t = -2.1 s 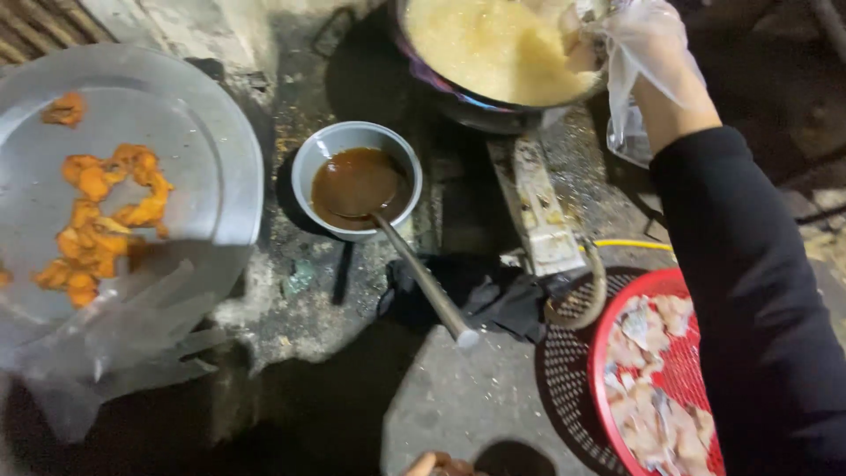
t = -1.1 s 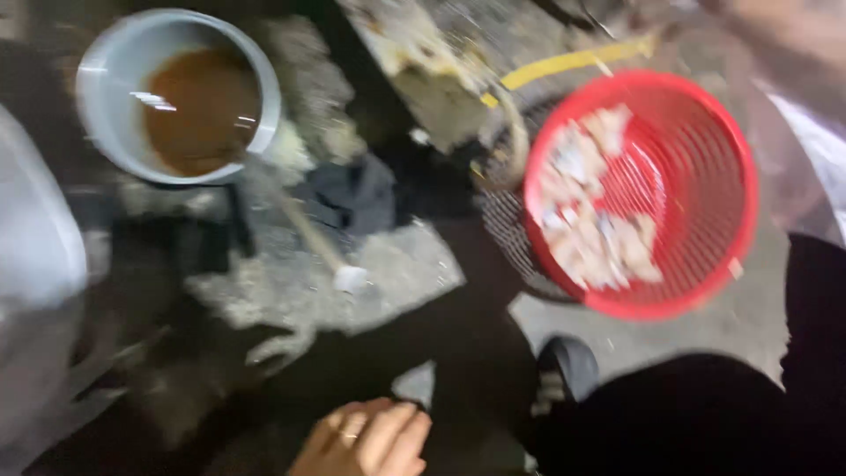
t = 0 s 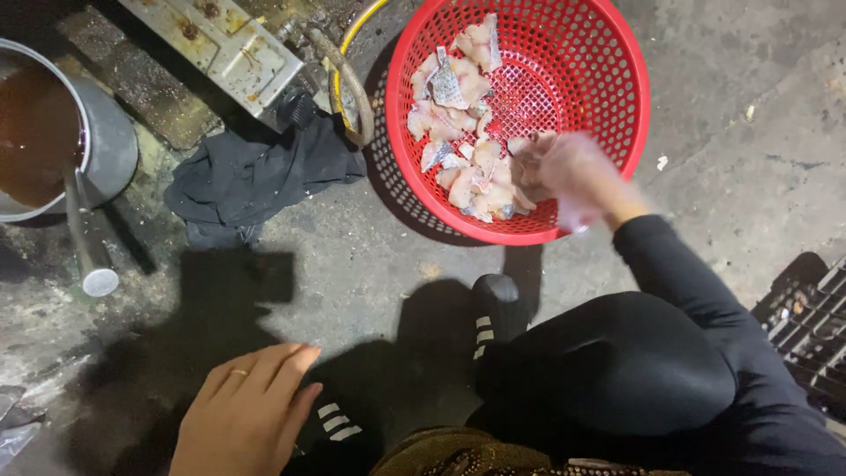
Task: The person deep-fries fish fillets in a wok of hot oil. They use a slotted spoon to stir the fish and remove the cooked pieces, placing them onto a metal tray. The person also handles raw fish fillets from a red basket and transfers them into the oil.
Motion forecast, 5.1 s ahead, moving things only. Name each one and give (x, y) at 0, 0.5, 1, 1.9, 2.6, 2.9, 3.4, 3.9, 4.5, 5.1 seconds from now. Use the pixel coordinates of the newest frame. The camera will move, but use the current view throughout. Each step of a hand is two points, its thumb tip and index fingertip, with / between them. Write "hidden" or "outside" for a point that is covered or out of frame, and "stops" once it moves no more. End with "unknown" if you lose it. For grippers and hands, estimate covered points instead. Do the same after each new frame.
raw fish fillet with silver skin: (526, 165) (517, 124) outside outside hidden hidden hidden hidden hidden hidden
handful of pale raw fish fillet: hidden hidden hidden hidden hidden hidden hidden (520, 161) (516, 159) (504, 95)
left hand: (314, 386)/(313, 352) (318, 373)/(319, 336) (335, 296)/(324, 288) unknown
right hand: (527, 181)/(519, 164) (529, 141)/(539, 141) outside outside unknown

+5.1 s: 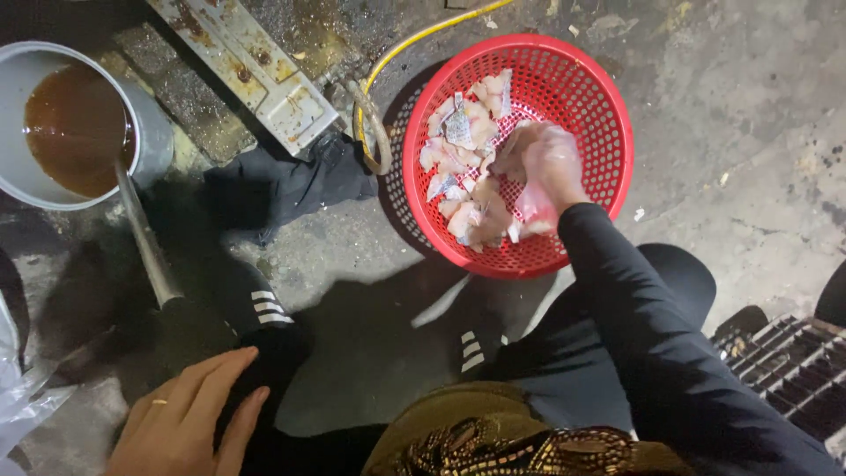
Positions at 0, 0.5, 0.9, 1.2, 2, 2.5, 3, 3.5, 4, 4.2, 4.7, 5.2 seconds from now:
long metal slotted spoon: (130, 196) (130, 196) (130, 196) (130, 196) (128, 192) (34, 248) (57, 287) outside outside outside outside outside
handful of pale raw fish fillet: (513, 155) (492, 169) outside outside (454, 165) (456, 165) (463, 168) (470, 173) (464, 183) (468, 182) stops
left hand: (258, 392)/(251, 348) (256, 390)/(247, 346) (234, 405)/(207, 377) (230, 411)/(191, 379) (169, 228)/(182, 238) (104, 390)/(74, 403) (97, 425)/(88, 409) outside outside outside outside unknown
right hand: (533, 142)/(534, 144) (546, 119)/(498, 158) outside outside (456, 159)/(472, 144) (465, 158)/(458, 162) (468, 170)/(482, 144) (466, 171)/(470, 168) (460, 187)/(467, 196) (462, 184)/(473, 181) (467, 177)/(482, 196) (460, 180)/(486, 191)

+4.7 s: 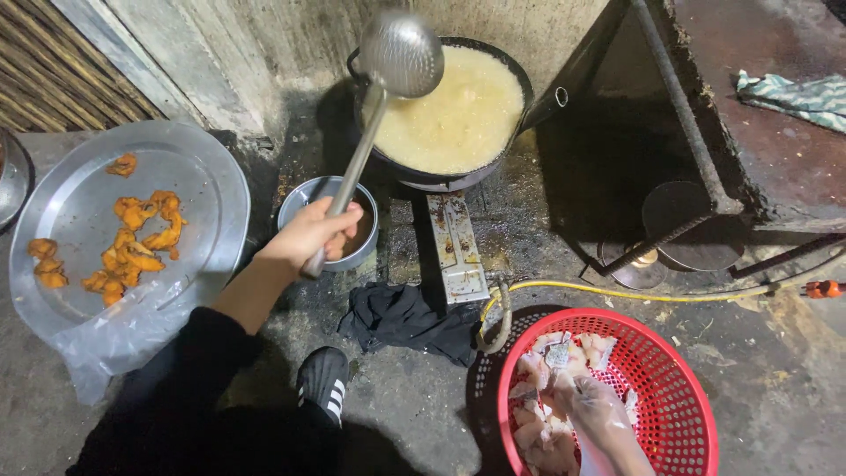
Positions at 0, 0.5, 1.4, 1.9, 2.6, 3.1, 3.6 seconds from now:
long metal slotted spoon: (366, 139) (409, 27) (435, 17) (439, 29) (396, 34) (235, 199) (275, 283)
handful of pale raw fish fillet: (564, 387) (562, 390) (568, 392) (557, 390) (550, 385) (548, 240) (428, 127)
left hand: (357, 214)/(358, 207) (404, 23)/(414, 43) outside/(438, 4) (444, 12)/(441, 19) (407, 24)/(396, 35) (191, 303)/(221, 278) (236, 354)/(251, 343)
right hand: (563, 385)/(569, 406) (554, 387)/(571, 407) (563, 387)/(572, 412) (557, 391)/(563, 407) (556, 383)/(558, 403) (553, 243)/(548, 243) (454, 123)/(443, 113)

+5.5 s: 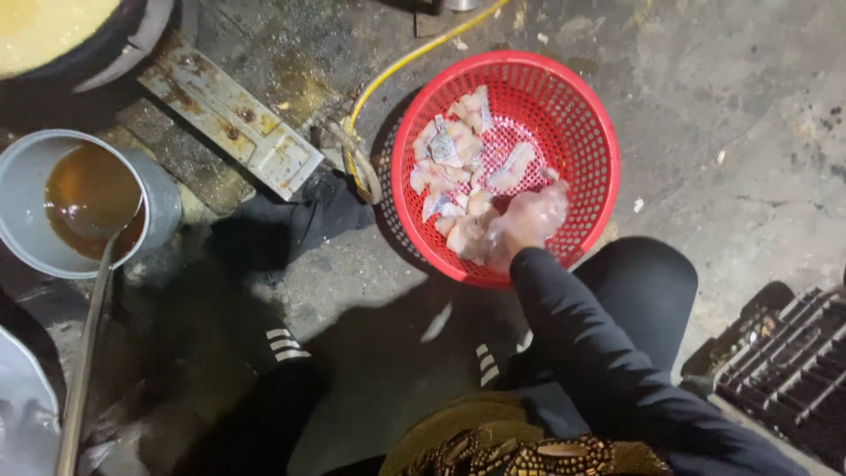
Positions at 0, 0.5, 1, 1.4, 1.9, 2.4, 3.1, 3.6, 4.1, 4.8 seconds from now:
raw fish fillet strip: (512, 167) (485, 182) (318, 33) outside hidden hidden hidden hidden hidden hidden
thick pale raw fish piece: hidden hidden hidden hidden hidden hidden (454, 158) (462, 153) (470, 136) (331, 128)
right hand: (534, 199)/(555, 192) (488, 175)/(490, 154) (302, 30)/(330, 102) outside outside (479, 144)/(485, 142) (453, 165)/(449, 165) (468, 142)/(485, 134) (480, 133)/(462, 118) (302, 108)/(300, 137)

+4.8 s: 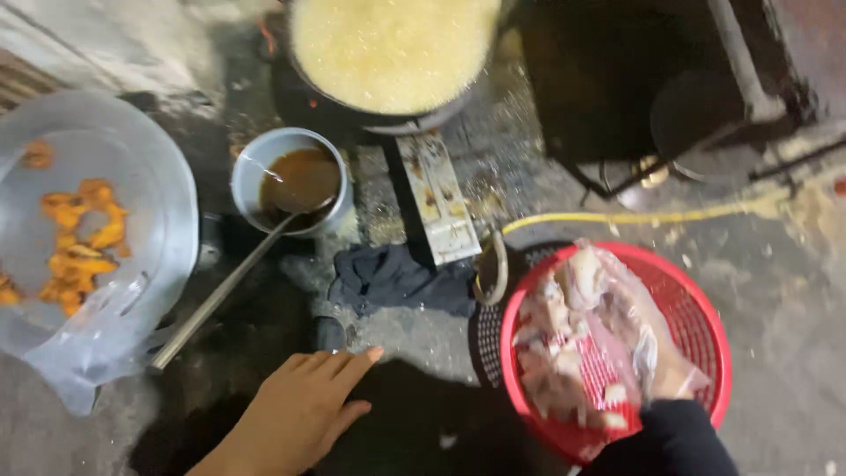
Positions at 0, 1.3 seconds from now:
thick pale raw fish piece: (582, 275) (641, 295)
left hand: (364, 408)/(378, 353) (512, 423)/(509, 413)
right hand: (571, 254)/(554, 267) (664, 292)/(662, 266)

